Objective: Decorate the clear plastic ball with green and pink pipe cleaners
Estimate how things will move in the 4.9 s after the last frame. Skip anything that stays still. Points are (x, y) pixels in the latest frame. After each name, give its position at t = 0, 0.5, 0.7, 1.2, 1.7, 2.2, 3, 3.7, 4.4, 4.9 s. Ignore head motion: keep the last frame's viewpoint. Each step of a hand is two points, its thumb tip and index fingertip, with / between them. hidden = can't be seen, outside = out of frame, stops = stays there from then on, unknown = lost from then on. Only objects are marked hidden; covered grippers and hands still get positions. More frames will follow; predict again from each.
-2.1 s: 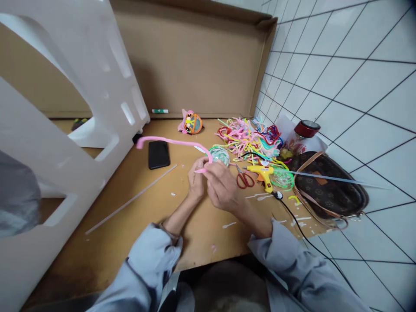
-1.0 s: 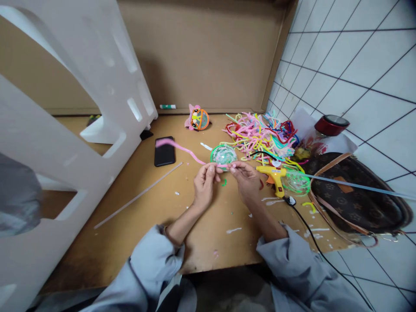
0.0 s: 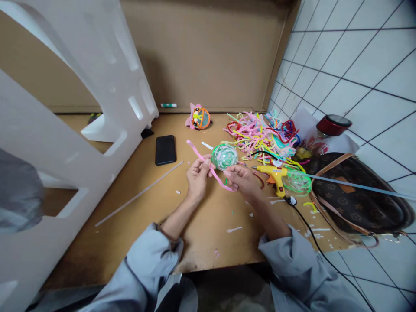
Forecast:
pink pipe cleaner: (214, 173) (225, 178) (226, 180) (215, 175) (219, 173) (224, 173) (241, 164) (241, 164) (239, 164) (245, 161)
left hand: (211, 160)/(211, 158) (223, 168)/(228, 171) (227, 171)/(229, 171) (206, 157)/(208, 165) (213, 161)/(212, 171) (220, 166)/(219, 175) (224, 169)/(228, 168) (232, 175)/(236, 173) (225, 169)/(229, 170) (230, 176)/(233, 177)
right hand: (225, 172)/(226, 176) (231, 166)/(231, 167) (230, 167)/(232, 167) (228, 173)/(226, 166) (236, 165)/(235, 163) (221, 179)/(227, 185) (226, 169)/(228, 178) (233, 172)/(234, 177) (231, 169)/(228, 174) (232, 171)/(234, 176)

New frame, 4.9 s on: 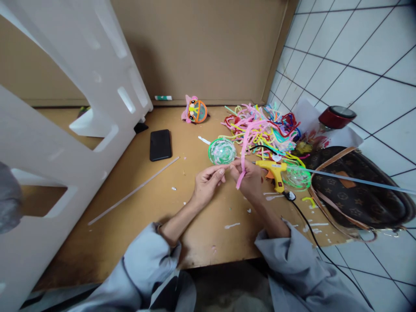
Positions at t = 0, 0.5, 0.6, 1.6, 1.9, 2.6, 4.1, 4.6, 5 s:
pink pipe cleaner: (243, 156) (219, 163) (217, 172) (217, 184) (222, 187) (226, 172) (231, 154) stops
left hand: (227, 172)/(231, 172) (221, 167)/(218, 159) (217, 163)/(219, 160) (210, 157)/(215, 161) (223, 168)/(226, 169) (218, 165)/(220, 168) (209, 158)/(210, 156) (210, 165)/(216, 158) (216, 161)/(214, 159)
right hand: (229, 166)/(232, 172) (221, 178)/(232, 182) (218, 183)/(229, 186) (223, 169)/(222, 175) (221, 176)/(222, 182) (226, 176)/(225, 178) (242, 153)/(251, 162) (248, 151)/(252, 160) (249, 150)/(251, 157)

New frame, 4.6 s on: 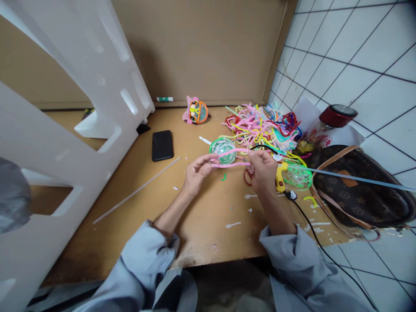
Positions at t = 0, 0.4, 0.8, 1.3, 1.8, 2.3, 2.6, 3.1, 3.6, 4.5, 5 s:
pink pipe cleaner: (233, 152) (233, 152) (228, 156) (227, 155) (228, 159) (224, 152) (224, 152) (225, 152) (226, 149) (233, 148) (233, 147)
left hand: (211, 164)/(216, 158) (217, 161)/(215, 159) (209, 156)/(207, 159) (206, 158)/(205, 164) (210, 164)/(207, 168) (208, 155)/(205, 162) (210, 157)/(206, 159) (222, 172)/(226, 167) (226, 172)/(224, 176) (230, 178)/(228, 185) (228, 179)/(231, 181)
right hand: (249, 151)/(253, 160) (249, 150)/(252, 157) (245, 152)/(246, 155) (245, 153)/(244, 153) (244, 154)/(244, 155) (241, 155)/(242, 159) (239, 154)/(242, 159) (237, 156)/(238, 160) (238, 157)/(240, 160) (243, 154)/(247, 159) (244, 154)/(247, 158)

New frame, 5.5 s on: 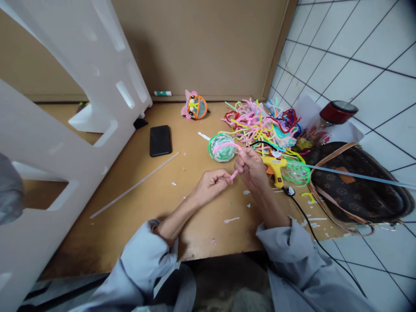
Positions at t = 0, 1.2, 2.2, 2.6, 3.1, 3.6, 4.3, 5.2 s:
pink pipe cleaner: (233, 145) (229, 147) (227, 154) (227, 154) (222, 146) (220, 150) (219, 154) (220, 155)
left hand: (231, 180)/(230, 186) (218, 161)/(212, 166) (207, 156)/(204, 166) (211, 160)/(210, 164) (207, 148)/(205, 155) (204, 149)/(203, 157) (206, 153)/(203, 158) (205, 153)/(203, 159)
right hand: (240, 151)/(244, 156) (244, 148)/(248, 154) (243, 151)/(244, 149) (247, 149)/(241, 150) (235, 143)/(236, 143) (233, 148)/(232, 148) (231, 152)/(234, 152) (237, 149)/(236, 150)

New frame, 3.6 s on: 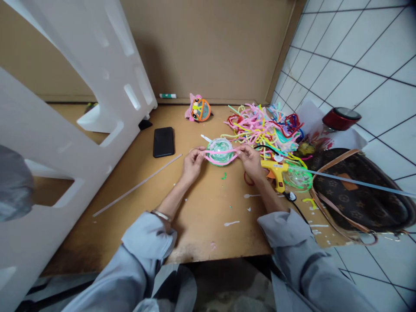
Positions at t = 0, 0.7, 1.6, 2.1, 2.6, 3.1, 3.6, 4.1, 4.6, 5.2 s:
pink pipe cleaner: (222, 153) (221, 158) (222, 159) (223, 158) (223, 155) (222, 156) (217, 169) (214, 156) (218, 153) (218, 155)
right hand: (235, 151)/(233, 151) (233, 155)/(236, 156) (238, 153)/(237, 154) (240, 161)/(234, 164) (237, 159)/(237, 161) (235, 157)/(237, 158) (233, 155)/(235, 156) (227, 165)/(229, 162) (230, 159)/(232, 160) (230, 156)/(235, 157)

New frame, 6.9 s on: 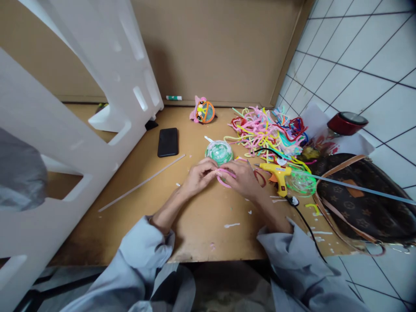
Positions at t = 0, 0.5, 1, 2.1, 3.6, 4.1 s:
pink pipe cleaner: (224, 175) (221, 189) (221, 192) (220, 204) (220, 195) (219, 192)
left hand: (221, 172)/(220, 176) (223, 171)/(222, 167) (218, 165)/(218, 168) (226, 172)/(225, 172) (225, 171)/(222, 176) (222, 168)/(219, 174)
right hand: (220, 171)/(221, 174) (220, 173)/(223, 180) (217, 171)/(218, 182) (220, 174)/(224, 188) (276, 179)/(289, 182) (278, 180)/(284, 176)

